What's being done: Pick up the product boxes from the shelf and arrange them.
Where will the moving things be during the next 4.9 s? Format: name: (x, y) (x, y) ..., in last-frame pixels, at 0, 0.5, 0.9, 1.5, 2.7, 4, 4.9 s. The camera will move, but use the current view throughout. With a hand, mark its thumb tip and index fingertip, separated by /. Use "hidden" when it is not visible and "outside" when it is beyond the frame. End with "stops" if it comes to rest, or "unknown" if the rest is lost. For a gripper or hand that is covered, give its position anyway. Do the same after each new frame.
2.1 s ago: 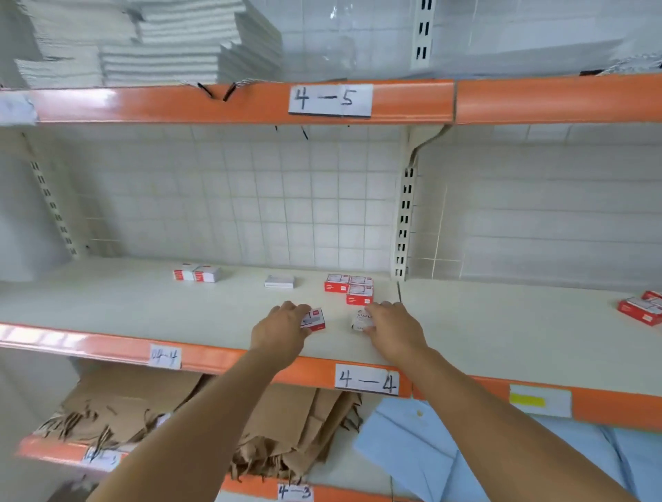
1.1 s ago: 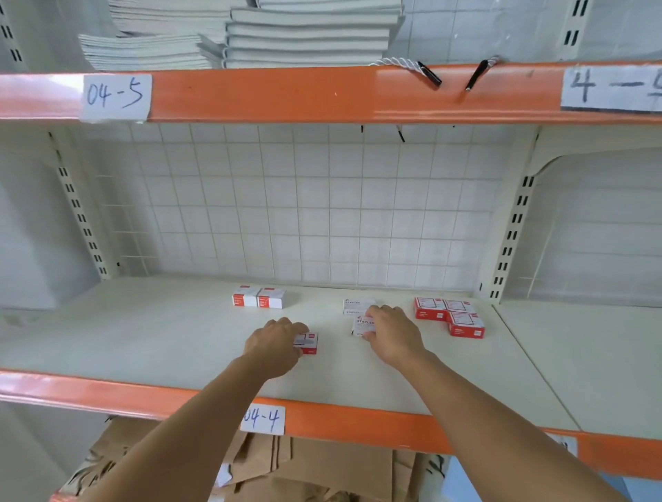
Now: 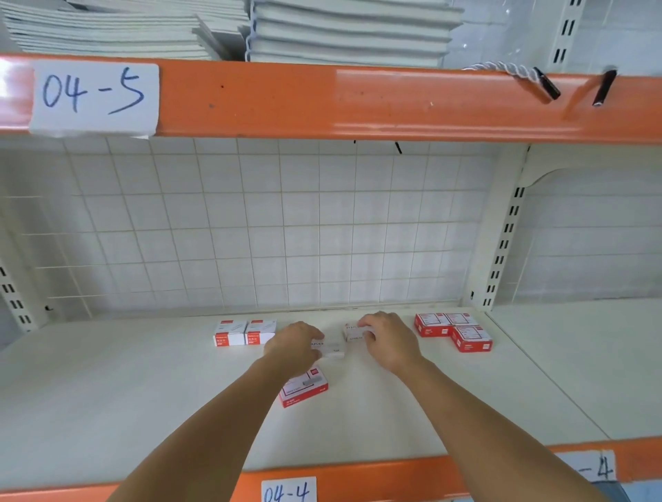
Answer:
flat red and white box: (303, 386) (303, 386) (303, 386) (297, 385) (147, 360) hidden hidden
small white box: (328, 348) (329, 332) (330, 331) (324, 331) stops
left hand: (319, 348)/(322, 330) (320, 325)/(323, 310) (322, 328)/(326, 313) (294, 324)/(299, 312) (91, 351)/(105, 336) (130, 331)/(146, 325) (562, 459)/(567, 440)
right hand: (369, 329)/(358, 320) (368, 330)/(358, 317) (367, 329)/(357, 315) (292, 385)/(291, 356) (159, 361)/(165, 342) (171, 340)/(187, 317) outside

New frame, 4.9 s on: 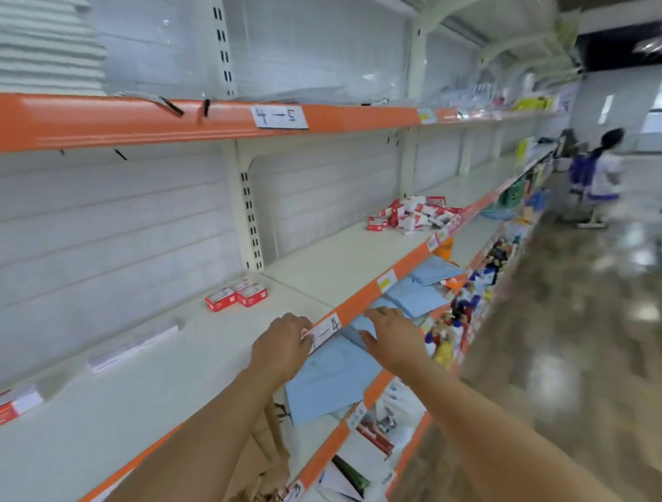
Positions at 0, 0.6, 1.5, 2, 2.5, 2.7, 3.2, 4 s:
white box with orange-red corner: hidden hidden (409, 223) (405, 223) (394, 228) (382, 235) (355, 270) (214, 465)
white box with orange-red corner: hidden hidden (420, 215) (415, 217) (406, 223) (398, 229) (370, 260) (248, 384)
left hand: (310, 327)/(312, 317) (393, 266)/(393, 262) (414, 228)/(403, 213) (411, 226)/(399, 216) (400, 231)/(388, 220) (390, 238)/(374, 225) (363, 272)/(342, 260) (228, 461)/(171, 449)
right hand: (361, 325)/(364, 309) (432, 275)/(434, 265) (428, 221)/(421, 214) (416, 221)/(416, 209) (407, 225)/(403, 214) (402, 231)/(393, 218) (377, 259)/(361, 251) (258, 383)/(229, 369)

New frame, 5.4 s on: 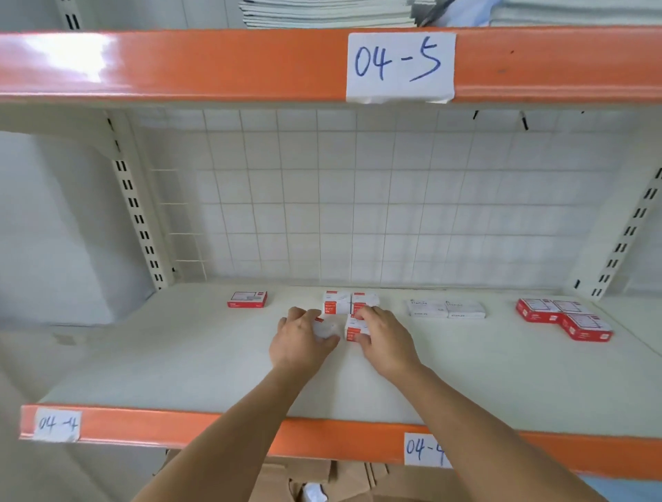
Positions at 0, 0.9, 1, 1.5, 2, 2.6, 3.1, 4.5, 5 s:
white box with orange-red corner: (326, 328) (339, 323) (340, 322) (339, 317) (340, 316) (333, 317) stops
white box with orange-red corner: (357, 328) (367, 325) (368, 324) (367, 319) (367, 317) (362, 316) stops
left hand: (335, 331)/(317, 307) (328, 319)/(335, 305) (328, 318)/(336, 303) (341, 320)/(338, 302) (340, 313)/(337, 290) (414, 323)/(407, 303) outside outside outside
right hand: (360, 331)/(356, 312) (379, 324)/(369, 310) (380, 323)/(369, 309) (374, 317)/(369, 304) (373, 317)/(369, 293) (448, 335)/(455, 310) outside outside outside

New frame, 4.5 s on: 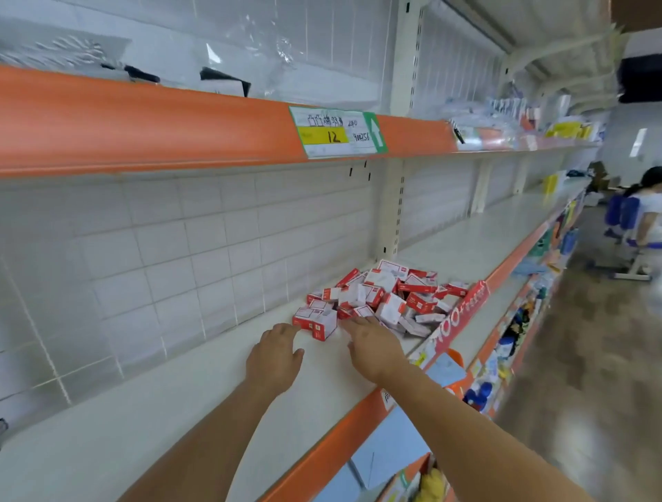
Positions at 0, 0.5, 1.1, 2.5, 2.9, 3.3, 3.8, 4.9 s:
small red box with white top: (305, 318) (315, 305) (312, 316) (309, 334) (278, 366) (157, 476) outside outside
small red box with white top: (324, 325) (322, 324) (327, 333) (328, 349) (313, 357) (212, 427) outside hidden
left hand: (301, 343)/(298, 318) (307, 327)/(312, 296) (310, 327)/(311, 307) (305, 338)/(305, 314) (269, 372)/(269, 342) (141, 497)/(142, 436) outside outside
right hand: (354, 340)/(338, 313) (334, 326)/(319, 297) (321, 333)/(323, 311) (336, 343)/(325, 330) (323, 357)/(307, 335) (223, 431)/(205, 411) outside outside

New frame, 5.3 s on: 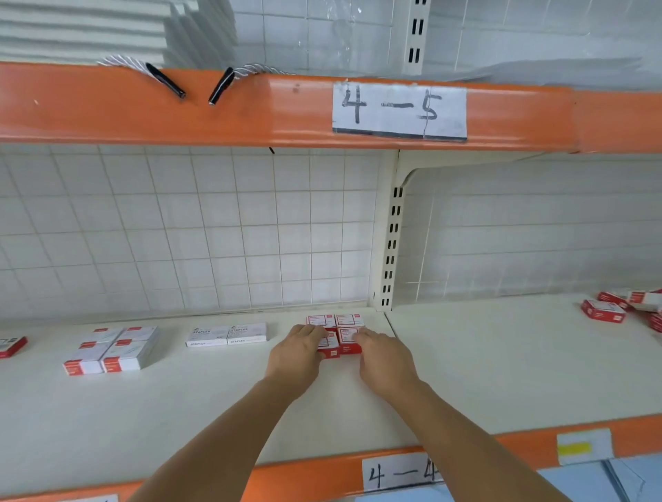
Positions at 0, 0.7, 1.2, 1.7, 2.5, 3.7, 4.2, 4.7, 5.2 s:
small red box with white top: hidden (377, 351) (374, 368) (220, 397) (225, 416) (327, 364) stops
left hand: (321, 346)/(325, 327) (327, 345)/(324, 326) (294, 375)/(289, 355) (131, 428)/(137, 398) (203, 422)/(228, 410) (311, 368)/(312, 352) (314, 344)/(311, 326) (483, 358)/(482, 344) outside
right hand: (370, 351)/(356, 340) (360, 348)/(367, 333) (381, 373)/(376, 343) (227, 403)/(228, 365) (221, 423)/(230, 371) (333, 362)/(341, 349) (331, 353)/(344, 340) (554, 370)/(568, 365) outside

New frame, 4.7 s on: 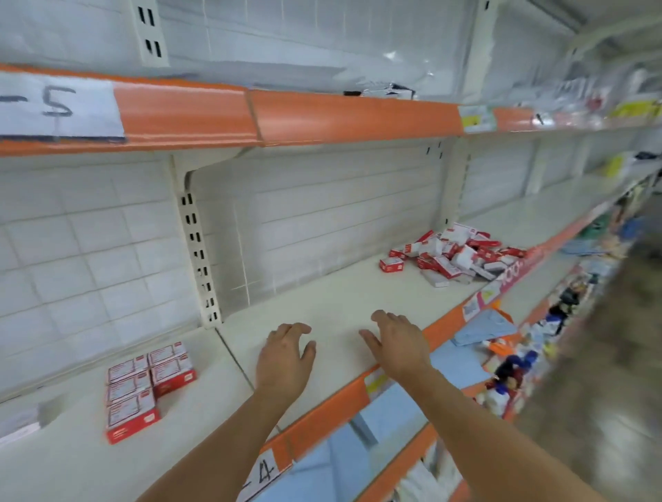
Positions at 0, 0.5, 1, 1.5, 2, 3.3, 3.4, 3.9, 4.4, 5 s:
small white box: (434, 277) (434, 277) (441, 281) (438, 284) (429, 290) outside outside outside outside outside
flat red and white box: (446, 266) (446, 266) (447, 265) (444, 265) (437, 276) (140, 499) outside (17, 486) (18, 479) hidden
left hand: (309, 336)/(308, 324) (435, 305)/(435, 292) (436, 285)/(442, 268) (443, 286)/(443, 272) (440, 291)/(429, 278) outside outside outside outside outside
right hand: (361, 325)/(372, 316) (487, 292)/(486, 285) (459, 272)/(450, 262) (451, 265)/(451, 259) (443, 276)/(441, 262) outside/(129, 470) outside/(100, 478) (26, 488)/(11, 461) (11, 488)/outside outside

